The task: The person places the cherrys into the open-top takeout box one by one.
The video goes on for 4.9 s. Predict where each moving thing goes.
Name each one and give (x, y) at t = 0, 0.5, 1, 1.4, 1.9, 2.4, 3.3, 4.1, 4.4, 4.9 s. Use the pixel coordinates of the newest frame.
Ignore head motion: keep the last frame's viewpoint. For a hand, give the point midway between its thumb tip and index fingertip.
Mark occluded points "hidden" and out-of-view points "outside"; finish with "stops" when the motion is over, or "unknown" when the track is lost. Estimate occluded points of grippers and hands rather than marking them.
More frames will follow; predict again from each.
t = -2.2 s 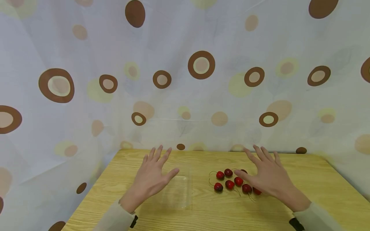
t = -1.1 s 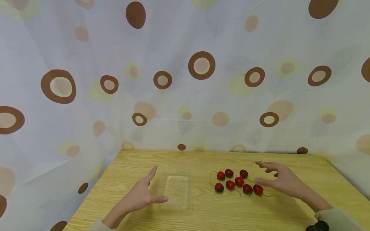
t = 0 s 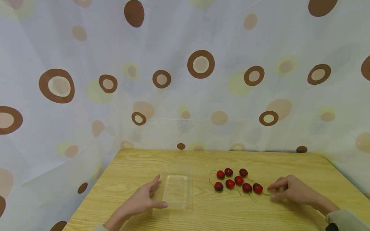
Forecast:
red cherry: (257, 189) (257, 189) (257, 189) (257, 189) (257, 189) (258, 189) (258, 185) (236, 173) (223, 169) (202, 167)
right hand: (270, 189) (270, 190) (270, 191) (270, 191) (272, 190) (272, 190) (274, 184) (251, 171) (239, 168) (217, 165)

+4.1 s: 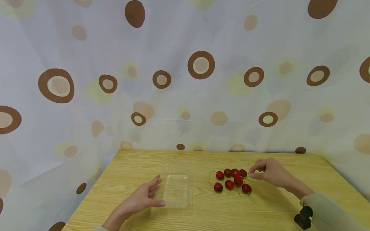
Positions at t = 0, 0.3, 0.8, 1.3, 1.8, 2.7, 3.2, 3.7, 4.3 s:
red cherry: (236, 174) (223, 170) (201, 168) (183, 170) (174, 173) (170, 174) (177, 178) stops
right hand: (250, 172) (238, 169) (217, 165) (199, 168) (190, 171) (185, 172) (190, 168) (231, 161) (256, 173)

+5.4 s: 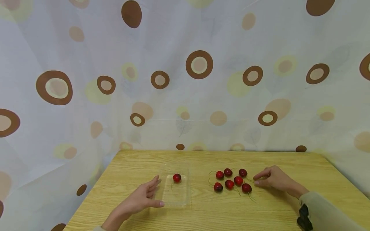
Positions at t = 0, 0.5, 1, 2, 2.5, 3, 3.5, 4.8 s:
dark red cherry: (243, 173) (243, 173) (243, 173) (235, 167) (220, 165) (199, 167) (182, 171) (167, 176)
right hand: (255, 178) (255, 179) (256, 178) (250, 168) (236, 164) (215, 164) (198, 168) (181, 173)

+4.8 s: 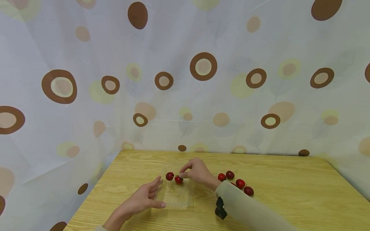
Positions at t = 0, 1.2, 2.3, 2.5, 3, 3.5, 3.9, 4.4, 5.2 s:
right hand: (184, 173) (200, 164) (248, 170) (252, 176) (258, 190) (259, 197) (257, 199) (260, 200) (257, 190)

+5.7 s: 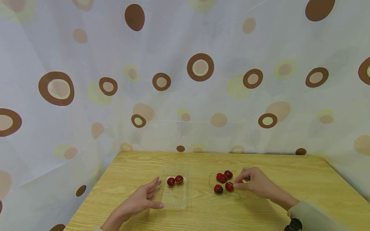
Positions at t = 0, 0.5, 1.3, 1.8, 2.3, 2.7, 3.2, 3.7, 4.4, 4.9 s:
dark red cherry: (223, 179) (199, 176) (176, 179) (169, 181) (167, 183) (167, 191) stops
right hand: (236, 182) (213, 179) (191, 181) (183, 183) (182, 184) (182, 180) (206, 170) (239, 174) (247, 183) (246, 183)

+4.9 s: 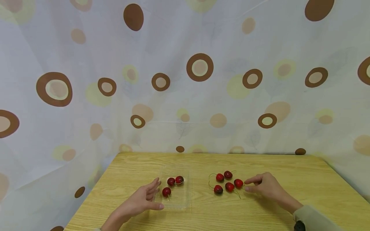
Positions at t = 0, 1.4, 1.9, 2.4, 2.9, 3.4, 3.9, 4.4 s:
red cherry: (238, 184) (240, 184) (239, 180) (231, 176) (217, 174) (197, 175) (185, 178) (177, 180)
right hand: (246, 183) (247, 181) (247, 177) (238, 173) (224, 171) (206, 171) (193, 174) (185, 176)

